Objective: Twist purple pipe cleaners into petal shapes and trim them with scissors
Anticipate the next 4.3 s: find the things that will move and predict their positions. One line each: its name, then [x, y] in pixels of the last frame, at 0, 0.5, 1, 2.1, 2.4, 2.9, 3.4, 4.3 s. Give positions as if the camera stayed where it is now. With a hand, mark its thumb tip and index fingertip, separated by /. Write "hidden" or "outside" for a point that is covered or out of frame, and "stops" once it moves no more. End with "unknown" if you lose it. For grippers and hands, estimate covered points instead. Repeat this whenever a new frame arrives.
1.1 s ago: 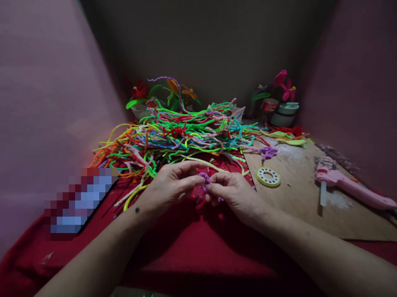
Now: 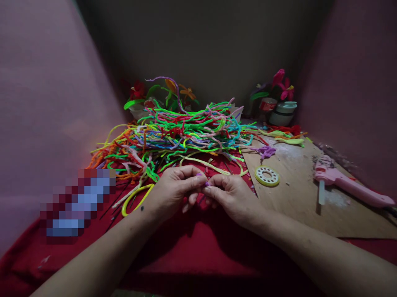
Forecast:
purple pipe cleaner petal: [204, 181] [206, 181] [200, 174] [203, 179] [203, 179] [204, 185] [213, 170] [219, 161]
left hand: [207, 178]/[204, 186] [207, 177]/[206, 183] [211, 178]/[204, 186] [210, 180]/[205, 185] [208, 179]/[200, 189] [206, 175]/[199, 184] [205, 186]/[199, 195] [218, 187]/[212, 187]
right hand: [203, 190]/[206, 200] [203, 188]/[210, 196] [206, 184]/[210, 186] [203, 194]/[204, 201] [200, 191]/[204, 204] [199, 196]/[208, 207] [209, 177]/[215, 189] [214, 170]/[216, 179]

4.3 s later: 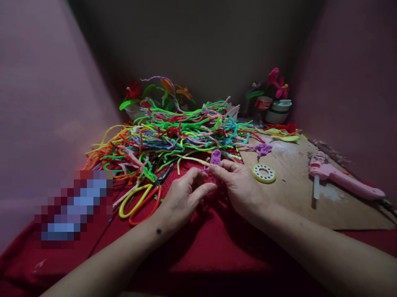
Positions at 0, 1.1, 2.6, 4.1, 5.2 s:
purple pipe cleaner petal: [215, 159] [216, 168] [212, 169] [211, 170] [210, 174]
left hand: [215, 184]/[210, 185] [206, 180]/[209, 178] [198, 174]/[208, 192] [202, 187]/[205, 181] [203, 184]/[200, 190]
right hand: [211, 167]/[213, 177] [210, 175]/[211, 183] [208, 175]/[207, 180] [210, 174]/[210, 179] [207, 179]/[210, 188]

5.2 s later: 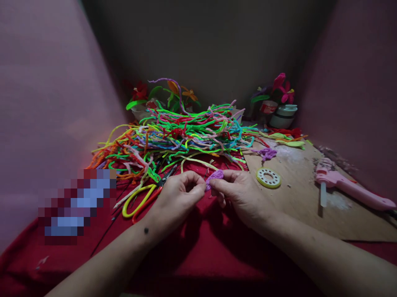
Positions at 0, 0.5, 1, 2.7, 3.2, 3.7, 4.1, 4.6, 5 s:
scissors with yellow and red handles: [149, 195] [152, 192] hidden [173, 214] [173, 213] [173, 215] [175, 218] [172, 215] [158, 210]
left hand: [208, 186]/[205, 192] [153, 197]/[150, 199] unknown
right hand: [212, 182]/[215, 191] [215, 178]/[218, 188] [217, 178]/[219, 187] [217, 182]/[219, 190] [217, 184]/[219, 194] [218, 186]/[222, 197] [217, 189]/[218, 197] [217, 184]/[220, 191] [214, 185]/[216, 197]

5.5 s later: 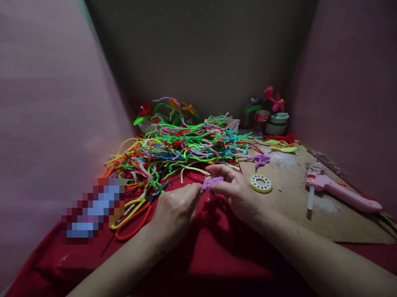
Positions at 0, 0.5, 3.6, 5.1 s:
purple pipe cleaner petal: [212, 182] [209, 180] [268, 173] [268, 173]
left hand: [199, 196]/[201, 197] [205, 186]/[201, 202] [146, 137]/[147, 141] [226, 161]/[228, 163]
right hand: [209, 186]/[207, 173] [213, 180]/[204, 183] unknown

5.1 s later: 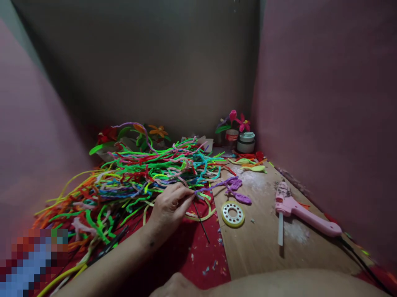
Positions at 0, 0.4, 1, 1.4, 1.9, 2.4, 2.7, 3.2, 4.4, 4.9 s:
long wavy purple pipe cleaner: [140, 126] [140, 126] [140, 126] [140, 126] [130, 116] [162, 174] [164, 218] [165, 232] [154, 216] [166, 259]
thin purple pipe cleaner: [214, 186] [173, 151] hidden hidden hidden hidden hidden hidden hidden hidden
left hand: [192, 197]/[196, 199] [122, 164]/[125, 165] [93, 172]/[95, 176] [106, 150]/[113, 145] [145, 130]/[148, 125] [128, 152]/[124, 138] [147, 199]/[141, 173] [136, 190]/[136, 187] [111, 189]/[115, 185] [150, 225]/[157, 223]

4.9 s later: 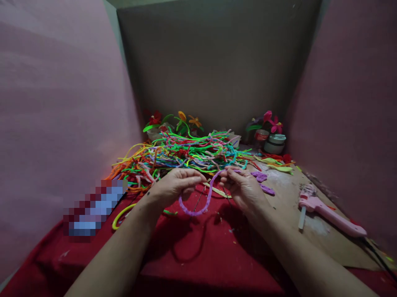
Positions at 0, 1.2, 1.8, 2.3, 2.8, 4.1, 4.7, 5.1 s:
scissors with yellow and red handles: [127, 214] hidden [172, 211] [178, 209] [178, 213] [163, 197] [140, 200] [140, 200]
long wavy purple pipe cleaner: [203, 210] [179, 216] [191, 224] [199, 257] [215, 263] [189, 213] [190, 178] [194, 174]
right hand: [227, 170]/[229, 169] [219, 180]/[218, 178] [219, 181]/[216, 184] [217, 183]/[217, 188] [212, 188]/[215, 193] [217, 179]/[218, 187] [227, 171]/[229, 178] [220, 177]/[215, 172]

